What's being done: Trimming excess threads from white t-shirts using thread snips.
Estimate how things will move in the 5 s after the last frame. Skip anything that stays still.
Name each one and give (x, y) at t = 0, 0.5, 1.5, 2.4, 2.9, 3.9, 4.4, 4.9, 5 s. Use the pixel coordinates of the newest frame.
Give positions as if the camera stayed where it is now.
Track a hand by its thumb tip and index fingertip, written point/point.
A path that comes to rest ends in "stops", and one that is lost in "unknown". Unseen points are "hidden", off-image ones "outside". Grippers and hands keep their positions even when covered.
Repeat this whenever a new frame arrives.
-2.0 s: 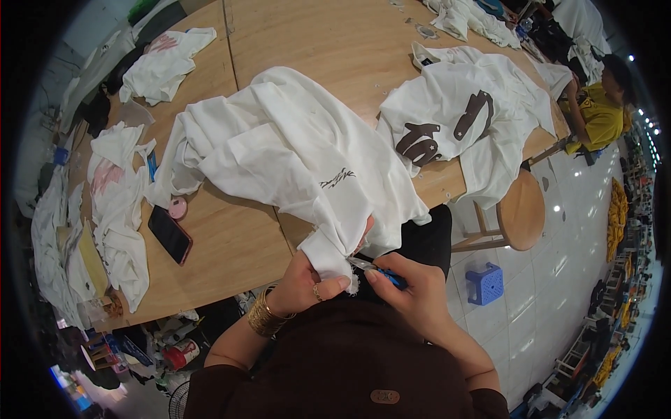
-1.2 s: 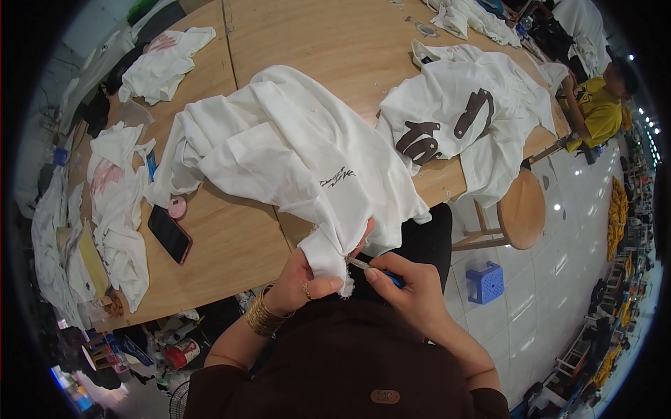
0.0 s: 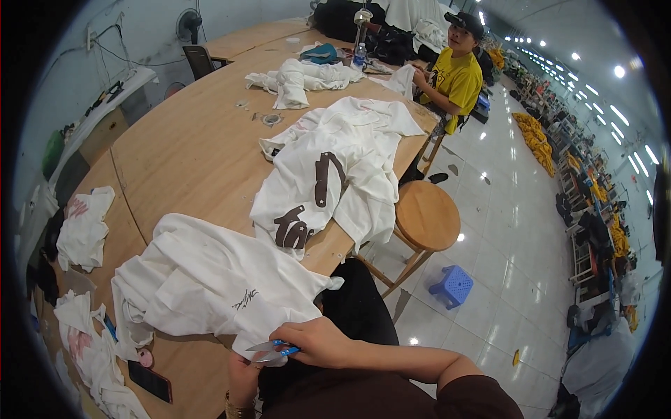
white t-shirt with small black lettering: (212, 281) (211, 285) (214, 280) (197, 296) stops
blue-handled thread snips: (274, 350) (276, 325) (292, 341) stops
left hand: (264, 352)/(263, 340) (243, 355)/(245, 338) (247, 344)/(245, 322) (259, 348)/(255, 326) (258, 346)/(255, 324) (258, 348)/(257, 328) (263, 350)/(263, 331) (252, 350)/(258, 327) (253, 351)/(258, 328)
right hand: (287, 352)/(275, 339) (280, 331)/(274, 318) (285, 354)/(286, 331) (295, 352)/(293, 341) (291, 349)/(291, 338) stops

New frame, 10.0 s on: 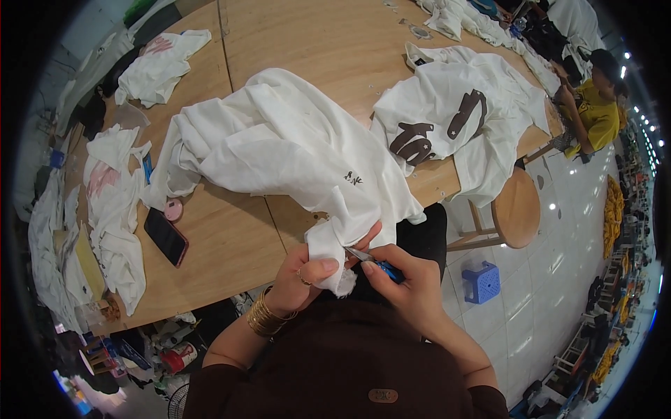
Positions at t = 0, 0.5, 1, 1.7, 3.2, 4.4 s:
blue-handled thread snips: (375, 262) (396, 258) (385, 263) (388, 256) (370, 263) (370, 263)
left hand: (332, 262)/(353, 236) (335, 260)/(356, 227) (339, 233)/(349, 222) (359, 268)/(359, 248) (338, 254)/(345, 225) (338, 257)/(348, 229)
right hand: (363, 268)/(370, 257) (379, 260)/(385, 245) (373, 263)/(375, 247) (371, 261)/(382, 237) (373, 268)/(373, 265) (372, 269)/(377, 265)

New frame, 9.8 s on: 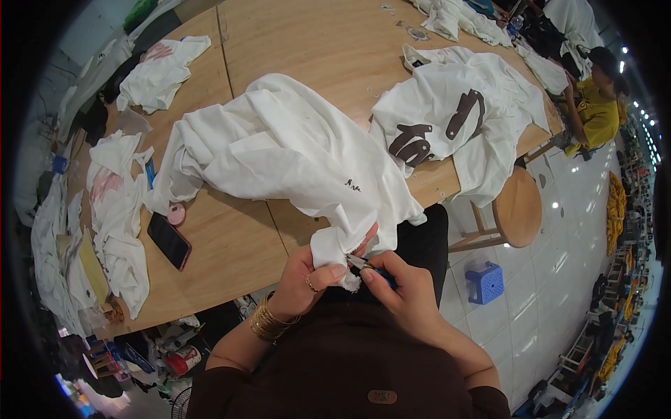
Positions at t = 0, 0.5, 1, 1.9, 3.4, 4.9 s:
white t-shirt with small black lettering: (297, 159) (297, 160) (297, 160) (299, 159) (331, 154) (321, 159)
blue-handled thread snips: (368, 267) (369, 267) (367, 264) (368, 264) (372, 239) (387, 263)
left hand: (339, 268)/(351, 247) (346, 267)/(356, 244) (343, 267)/(355, 241) (345, 271)/(355, 246) (330, 243)/(333, 226) (354, 251)/(357, 216)
right hand: (362, 275)/(371, 269) (362, 273)/(372, 268) (365, 272)/(372, 268) (365, 269)/(371, 266) (367, 252)/(374, 230) (381, 267)/(383, 262)

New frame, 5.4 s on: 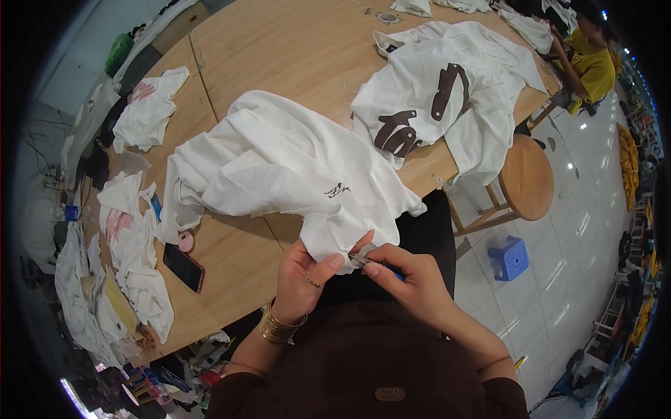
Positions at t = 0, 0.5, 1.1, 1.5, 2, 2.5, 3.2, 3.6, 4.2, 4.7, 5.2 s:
white t-shirt with small black lettering: (294, 172) (290, 173) (265, 175) (220, 196) (211, 200) (243, 177) (289, 177) stops
blue-handled thread snips: (371, 263) (376, 264) (365, 258) (361, 254) (356, 249) (351, 245) (372, 264) (372, 261) (354, 259) (370, 262) (364, 260)
left hand: (339, 258)/(341, 219) (339, 260)/(339, 223) (335, 258)/(336, 225) (349, 242)/(356, 217) (334, 234)/(337, 211) (337, 254)/(341, 222) (338, 260)/(341, 225) (342, 260)/(346, 229) (337, 260)/(342, 225) stops
right hand: (367, 268)/(370, 263) (365, 269)/(372, 260) (360, 266)/(368, 254) (374, 234)/(374, 237) (354, 227)/(353, 219) (356, 252)/(356, 244) (364, 269)/(370, 261) (365, 269)/(372, 260) (358, 263)/(354, 265) (361, 267)/(367, 263) (360, 264)/(365, 263)

